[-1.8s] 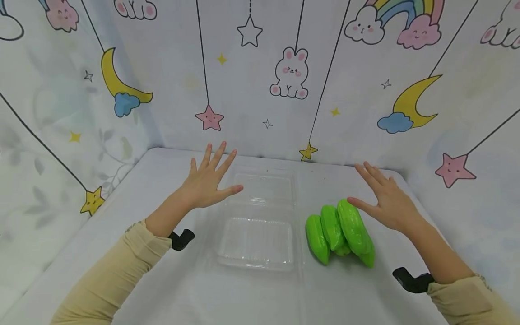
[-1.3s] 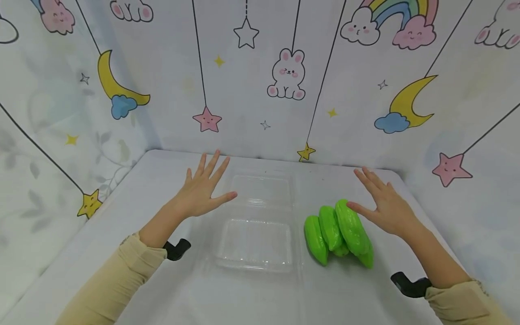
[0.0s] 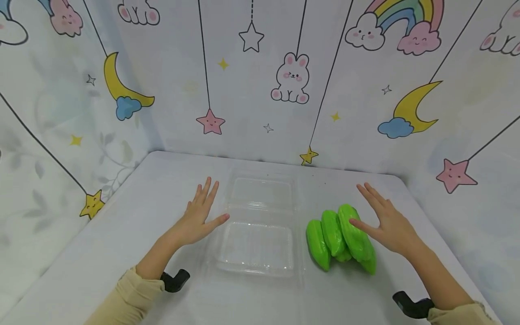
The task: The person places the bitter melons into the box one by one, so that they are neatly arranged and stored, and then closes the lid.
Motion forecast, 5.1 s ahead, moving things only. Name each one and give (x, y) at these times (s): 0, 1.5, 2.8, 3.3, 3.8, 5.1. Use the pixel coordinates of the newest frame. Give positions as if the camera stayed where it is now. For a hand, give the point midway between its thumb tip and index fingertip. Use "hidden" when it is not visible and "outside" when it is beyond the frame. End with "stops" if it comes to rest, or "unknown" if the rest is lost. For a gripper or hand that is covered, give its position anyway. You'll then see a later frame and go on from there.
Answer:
clear plastic clamshell box: (258, 227) (258, 227) (258, 227) (263, 224) (266, 218) (264, 217)
left hand: (223, 198) (222, 212) (230, 220) (236, 220) (238, 215) (238, 213)

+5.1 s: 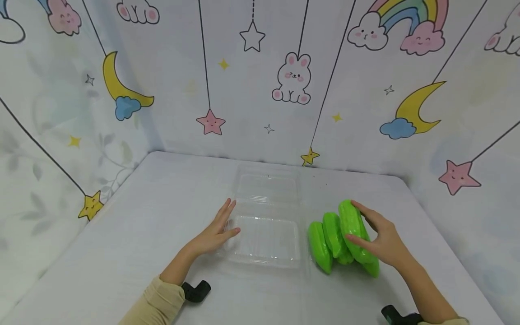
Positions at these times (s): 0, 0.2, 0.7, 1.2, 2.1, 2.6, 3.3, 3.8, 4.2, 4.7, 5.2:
green bitter melon: (353, 228) (349, 226) (344, 223) (334, 228) (319, 229) (308, 232) (296, 234) (288, 236) (283, 236) (278, 234) (272, 235)
right hand: (352, 221) (349, 220) (344, 218) (333, 219) (317, 221) (306, 223) (293, 226) (285, 228) (279, 227) (274, 224) (267, 227)

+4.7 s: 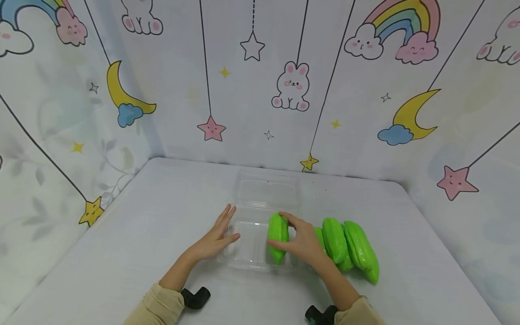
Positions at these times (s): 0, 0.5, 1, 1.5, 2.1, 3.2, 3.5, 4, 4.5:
green bitter melon: (278, 238) (272, 240) (268, 243) (267, 243) (258, 243) (239, 240) stops
right hand: (274, 228) (267, 231) (264, 235) (264, 239) (253, 239) (235, 238) stops

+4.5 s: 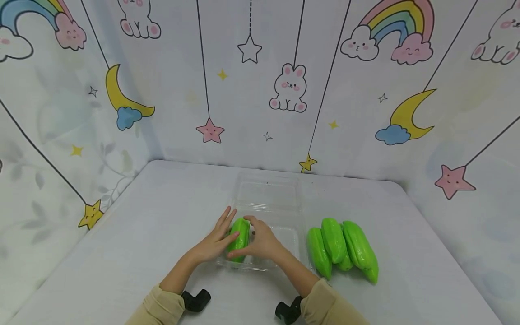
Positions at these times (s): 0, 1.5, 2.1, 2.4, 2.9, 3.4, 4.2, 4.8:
right hand: (237, 236) (271, 222) (290, 218) (298, 219) (311, 220) (319, 219) (335, 221) (346, 223)

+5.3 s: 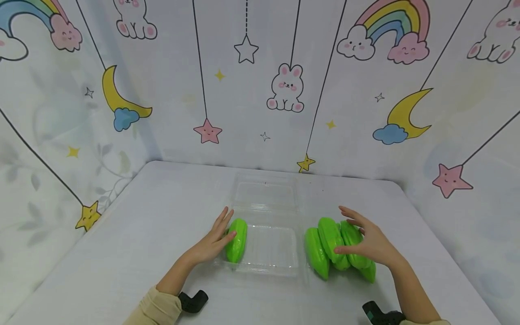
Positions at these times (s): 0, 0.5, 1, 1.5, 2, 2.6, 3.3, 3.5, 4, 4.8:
green bitter melon: (353, 245) (353, 245) (353, 245) (353, 245) (355, 245) (356, 244) (359, 243) (360, 241) (354, 237) (339, 230)
right hand: (339, 228) (345, 231) (351, 239) (355, 242) (356, 244) (355, 243) (359, 241) (360, 239) (354, 235) (340, 227)

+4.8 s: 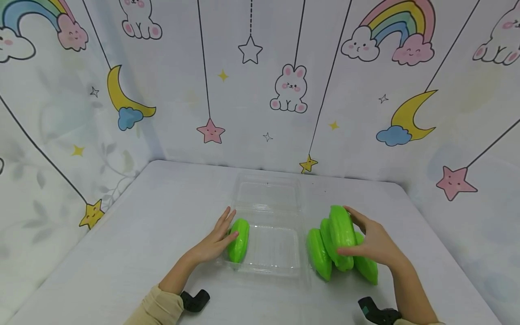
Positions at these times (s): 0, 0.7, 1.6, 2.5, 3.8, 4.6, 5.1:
green bitter melon: (342, 231) (323, 225) (299, 229) (280, 233) (260, 242) stops
right hand: (342, 228) (322, 223) (299, 226) (280, 231) (258, 238) stops

